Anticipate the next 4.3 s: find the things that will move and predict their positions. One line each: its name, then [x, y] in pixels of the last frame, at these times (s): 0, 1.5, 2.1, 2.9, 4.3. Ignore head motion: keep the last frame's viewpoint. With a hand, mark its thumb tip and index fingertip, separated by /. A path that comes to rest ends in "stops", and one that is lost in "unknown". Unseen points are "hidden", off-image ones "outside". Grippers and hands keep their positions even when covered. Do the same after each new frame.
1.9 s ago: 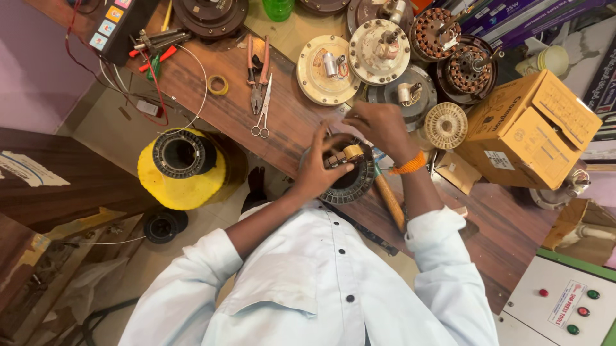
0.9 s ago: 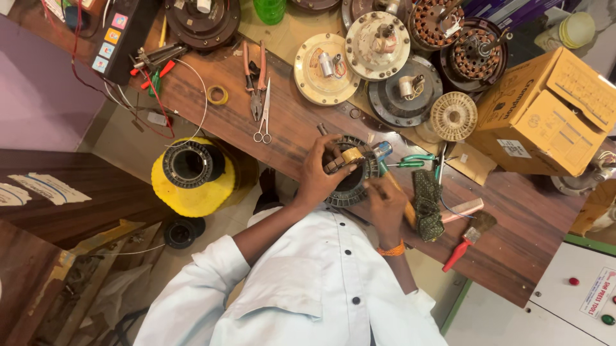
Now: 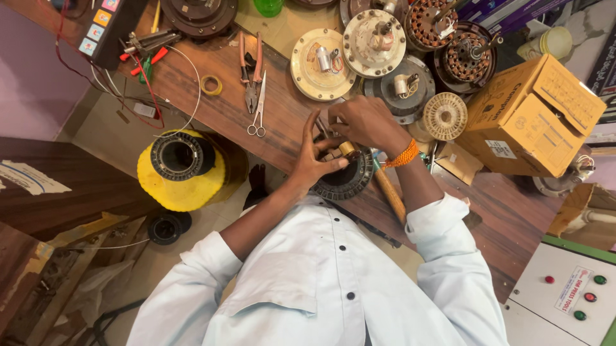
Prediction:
left hand: [343, 163]/[314, 113] [330, 154]/[318, 111] [346, 164]/[329, 126] [346, 160]/[336, 149] [347, 165]/[326, 118]
right hand: [336, 128]/[337, 121] [347, 128]/[347, 125] [351, 169]/[357, 168] [362, 139]/[365, 137] [346, 173]/[351, 178]

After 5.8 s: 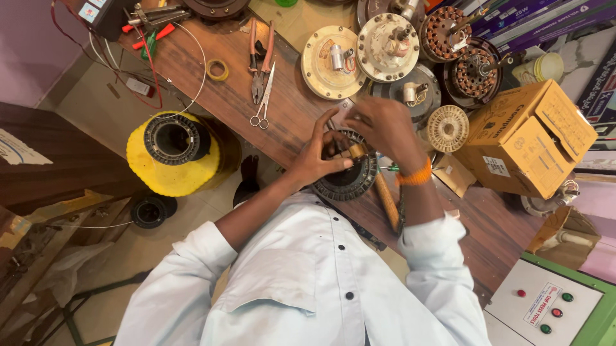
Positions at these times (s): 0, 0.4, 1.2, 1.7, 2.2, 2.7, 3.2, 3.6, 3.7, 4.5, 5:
left hand: [351, 162]/[335, 108] [349, 166]/[342, 133] [348, 161]/[336, 153] [352, 163]/[335, 126] [351, 159]/[330, 115] [353, 159]/[344, 134] [348, 157]/[340, 142] [348, 153]/[338, 116] [345, 151]/[335, 111] [359, 165]/[352, 136] [351, 159]/[345, 144]
right hand: [346, 124]/[353, 118] [359, 177]/[362, 179] [366, 141]/[373, 138] [339, 123]/[339, 119] [353, 141]/[359, 137] [355, 185]/[358, 186] [378, 132]/[384, 129] [348, 119]/[351, 115] [348, 119]/[351, 115] [354, 185]/[357, 186] [380, 146]/[384, 142]

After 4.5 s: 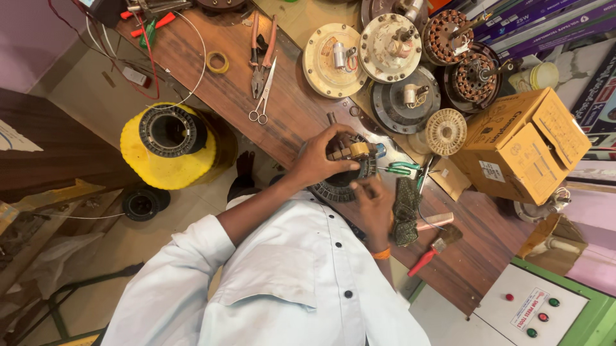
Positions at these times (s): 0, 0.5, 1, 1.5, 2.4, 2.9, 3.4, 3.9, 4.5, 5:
left hand: [357, 164]/[351, 136] [349, 158]/[344, 143] [350, 159]/[335, 112] [344, 161]/[337, 119] [350, 157]/[343, 144] [353, 159]/[341, 148] [346, 156]/[332, 124] [349, 160]/[345, 130] [351, 155]/[339, 142] [353, 153]/[337, 124]
right hand: [351, 184]/[354, 186] [379, 146]/[383, 142] [350, 120]/[352, 116] [358, 161]/[364, 160] [378, 130]/[381, 125] [368, 132]/[372, 129] [344, 123]/[346, 119] [358, 165]/[363, 162] [382, 160]/[386, 158] [350, 119]/[354, 113]

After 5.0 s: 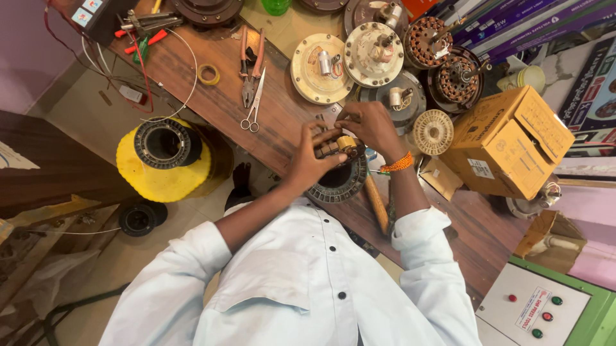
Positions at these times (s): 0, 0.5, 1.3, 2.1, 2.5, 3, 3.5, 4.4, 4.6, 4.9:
left hand: [343, 156]/[327, 129] [342, 157]/[332, 135] [337, 158]/[326, 145] [335, 154]/[324, 112] [343, 156]/[337, 137] [342, 157]/[333, 144] [346, 157]/[333, 121] [344, 162]/[336, 141] [341, 156]/[330, 144] [340, 156]/[329, 145]
right hand: [339, 123]/[342, 118] [351, 154]/[356, 153] [374, 162]/[377, 161] [337, 118]/[340, 113] [353, 164]/[356, 162] [378, 158]/[382, 157] [348, 119]/[352, 116] [347, 181]/[347, 180] [373, 159]/[377, 159] [362, 127]/[368, 126]

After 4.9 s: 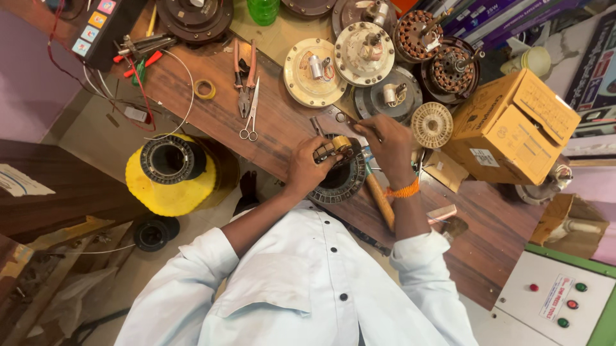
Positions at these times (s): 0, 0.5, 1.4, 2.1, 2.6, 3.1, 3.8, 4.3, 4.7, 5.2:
left hand: [339, 157]/[328, 147] [333, 154]/[320, 118] [337, 156]/[324, 146] [331, 153]/[315, 111] [335, 151]/[337, 136] [341, 157]/[329, 146] [336, 158]/[314, 110] [335, 156]/[335, 128] [346, 164]/[340, 148] [342, 158]/[332, 145]
right hand: [358, 127]/[364, 125] [329, 121]/[334, 115] [374, 164]/[376, 164] [329, 118]/[332, 111] [350, 154]/[354, 151] [366, 171]/[368, 169] [334, 124]/[335, 120] [351, 158]/[352, 157] [366, 176]/[368, 175] [356, 135]/[356, 131]

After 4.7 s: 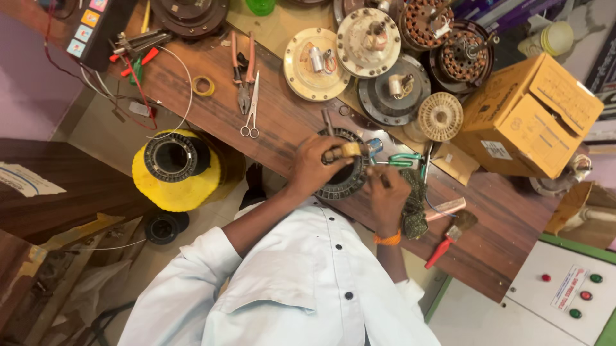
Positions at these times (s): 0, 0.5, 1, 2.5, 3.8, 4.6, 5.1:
fan stator with metal shaft and yellow tape: [346, 152] [341, 143] [340, 146] [341, 141] [337, 140] [343, 142] [342, 146]
left hand: [350, 160]/[343, 143] [346, 153]/[336, 140] [337, 149]/[325, 114] [340, 151]/[325, 119] [341, 150]/[329, 138] [338, 147]/[326, 117] [345, 163]/[336, 136]
right hand: [371, 171]/[373, 171] [360, 130]/[360, 126] [338, 113]/[341, 112] [334, 110]/[338, 105] [363, 117]/[366, 112] [357, 133]/[359, 129] [354, 177]/[356, 176]

